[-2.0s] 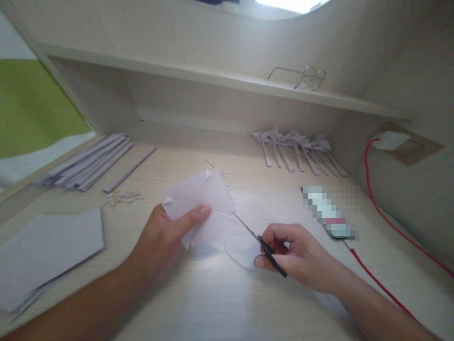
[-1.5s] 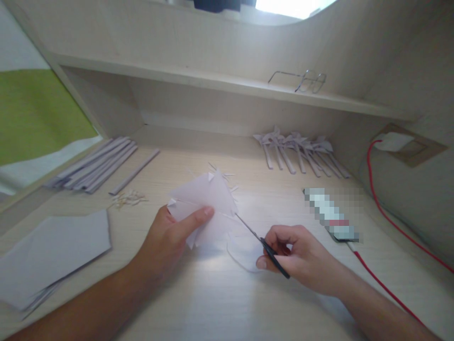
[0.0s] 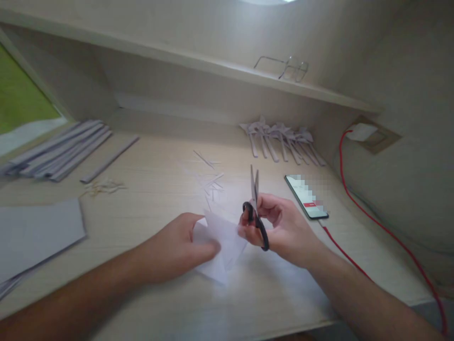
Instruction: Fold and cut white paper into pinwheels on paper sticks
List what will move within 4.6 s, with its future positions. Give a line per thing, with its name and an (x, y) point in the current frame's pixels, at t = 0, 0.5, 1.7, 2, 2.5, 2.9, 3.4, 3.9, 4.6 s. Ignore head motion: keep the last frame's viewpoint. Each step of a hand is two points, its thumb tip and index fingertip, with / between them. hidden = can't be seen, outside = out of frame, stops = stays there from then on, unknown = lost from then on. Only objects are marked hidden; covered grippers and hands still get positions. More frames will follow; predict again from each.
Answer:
white pinwheel paper with slits: (219, 245) (212, 211) (179, 183) (179, 183) (179, 183) (213, 222) (216, 214) (193, 197) (188, 193)
black-handled scissors: (255, 208) (259, 197) (239, 226) (239, 226) (239, 227) (266, 193) (261, 203) (255, 206) (246, 227)
left hand: (219, 247)/(226, 251) (211, 204)/(215, 199) (191, 183)/(194, 181) (191, 183)/(194, 180) (191, 184)/(193, 180) (212, 223)/(212, 228) (217, 211)/(218, 197) (203, 199)/(202, 208) (196, 195)/(193, 204)
right hand: (238, 231)/(244, 221) (237, 214)/(247, 210) (234, 248)/(246, 244) (233, 246)/(248, 244) (233, 246)/(255, 243) (241, 217)/(248, 212) (235, 216)/(245, 218) (238, 225)/(250, 228) (240, 248)/(257, 249)

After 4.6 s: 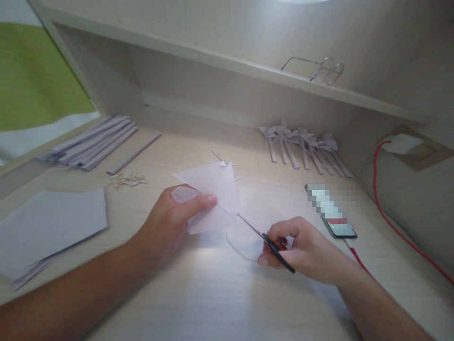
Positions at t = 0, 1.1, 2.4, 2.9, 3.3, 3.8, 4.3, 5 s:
white pinwheel paper with slits: (211, 196) (232, 228) (203, 186) (204, 185) (203, 184) (204, 185) (210, 186) (190, 202)
black-handled scissors: (265, 238) (270, 219) (260, 241) (259, 238) (260, 237) (260, 237) (275, 205) (261, 210)
left hand: (219, 199)/(214, 208) (237, 227)/(234, 222) (215, 186)/(215, 182) (215, 186)/(216, 179) (215, 185)/(216, 180) (216, 185)/(216, 179) (218, 190)/(214, 190) (195, 203)/(190, 204)
right hand: (258, 261)/(276, 264) (256, 241)/(263, 245) (252, 269)/(277, 268) (250, 264)/(275, 265) (251, 262)/(271, 264) (252, 262)/(275, 265) (270, 221)/(284, 227) (275, 221)/(279, 224)

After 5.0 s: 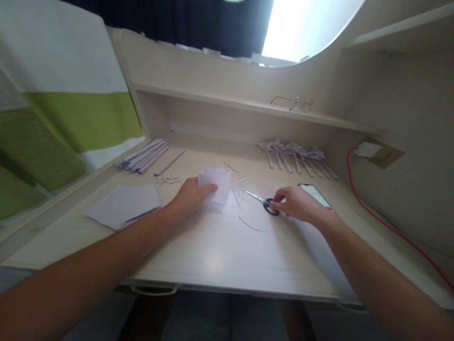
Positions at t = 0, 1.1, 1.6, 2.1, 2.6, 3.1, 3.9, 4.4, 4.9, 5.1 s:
white pinwheel paper with slits: (215, 186) (128, 146) (120, 148) (121, 149) (178, 172) (243, 196) (238, 216) (238, 217) (237, 219) (237, 220)
short cotton swab piece: hidden hidden hidden hidden hidden (258, 188) (246, 206) (248, 207) (246, 209) (246, 210)
left hand: (219, 185)/(215, 188) (139, 151)/(133, 147) (130, 152)/(124, 148) (131, 155)/(125, 150) (183, 173)/(180, 174) (245, 199)/(240, 207) (240, 202)/(244, 205) (238, 206)/(242, 205) (239, 207)/(245, 207) (240, 209)/(245, 208)
right hand: (273, 204)/(277, 207) (156, 180)/(155, 173) (156, 181)/(158, 175) (160, 180)/(163, 175) (215, 174)/(210, 173) (260, 189)/(258, 191) (248, 208)/(246, 210) (253, 211)/(249, 209) stops

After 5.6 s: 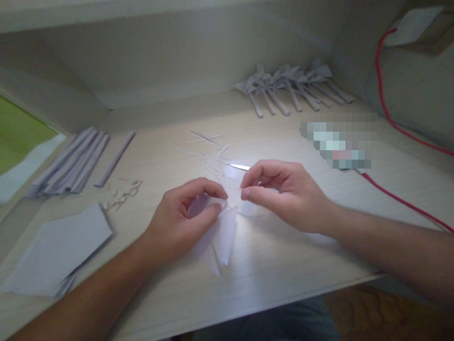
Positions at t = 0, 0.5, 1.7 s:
short cotton swab piece: (241, 190) (234, 206) (231, 209)
right hand: (242, 194)/(241, 195) (245, 206)/(240, 211) (237, 208)/(235, 213)

